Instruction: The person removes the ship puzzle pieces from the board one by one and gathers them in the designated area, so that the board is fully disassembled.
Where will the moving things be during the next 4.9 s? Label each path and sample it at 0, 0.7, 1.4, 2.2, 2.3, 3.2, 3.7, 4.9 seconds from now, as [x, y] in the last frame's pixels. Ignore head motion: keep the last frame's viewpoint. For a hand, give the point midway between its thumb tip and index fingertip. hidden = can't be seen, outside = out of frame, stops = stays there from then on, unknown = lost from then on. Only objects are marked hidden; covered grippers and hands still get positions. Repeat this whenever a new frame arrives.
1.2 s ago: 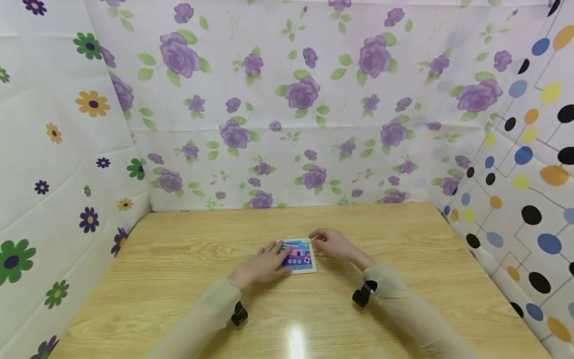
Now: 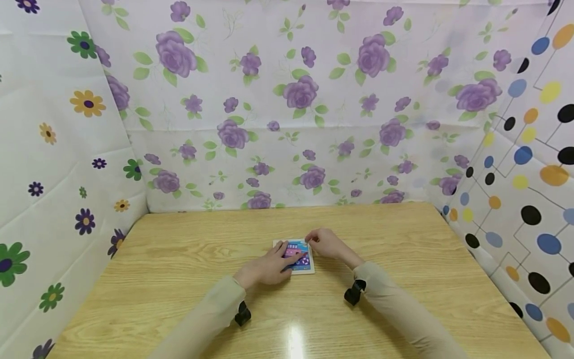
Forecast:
light blue sky puzzle piece: [304, 246] [304, 246] [305, 246] [313, 240] [315, 241] [324, 241] stops
right hand: [303, 240] [302, 241] [300, 239] [310, 234] [312, 234] [321, 234] stops

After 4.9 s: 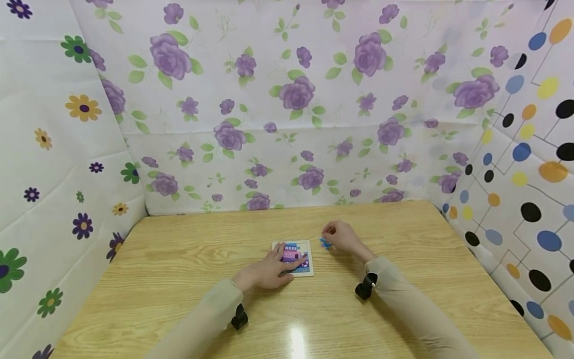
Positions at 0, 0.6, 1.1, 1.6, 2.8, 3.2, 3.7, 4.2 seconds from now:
right hand: [318, 233] [315, 230] [310, 231] [300, 237] [295, 241] stops

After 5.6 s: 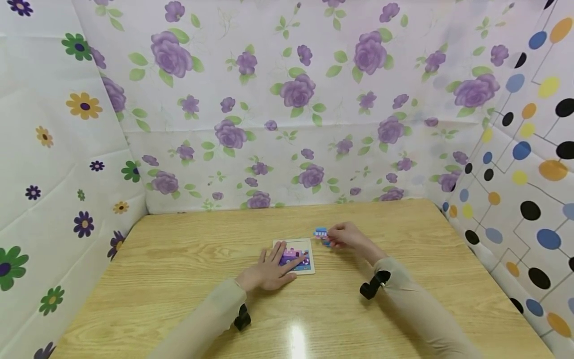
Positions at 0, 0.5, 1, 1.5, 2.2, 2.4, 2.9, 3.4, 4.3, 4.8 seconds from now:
blue puzzle piece with pink ship windows: [321, 233] [333, 236] [343, 236] stops
right hand: [323, 232] [335, 233] [344, 233] stops

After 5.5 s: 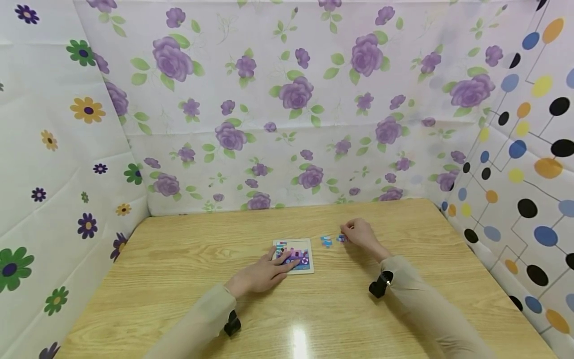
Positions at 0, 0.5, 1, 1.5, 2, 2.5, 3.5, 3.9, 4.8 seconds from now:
right hand: [337, 229] [329, 230] [314, 232] [300, 234] [290, 237] [283, 238] stops

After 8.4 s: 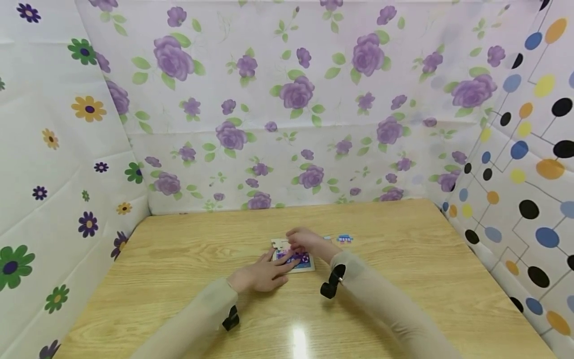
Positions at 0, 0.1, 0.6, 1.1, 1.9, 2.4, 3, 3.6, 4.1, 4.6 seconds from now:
teal and white corner puzzle piece: [279, 244] [278, 244] [279, 244] [290, 237] [320, 233] [333, 230] [346, 231] [357, 233] [365, 237] [364, 237]
right hand: [284, 237] [281, 238] [275, 241] [291, 233] [318, 229] [331, 228] [344, 226] [354, 229] [361, 230] [359, 232]

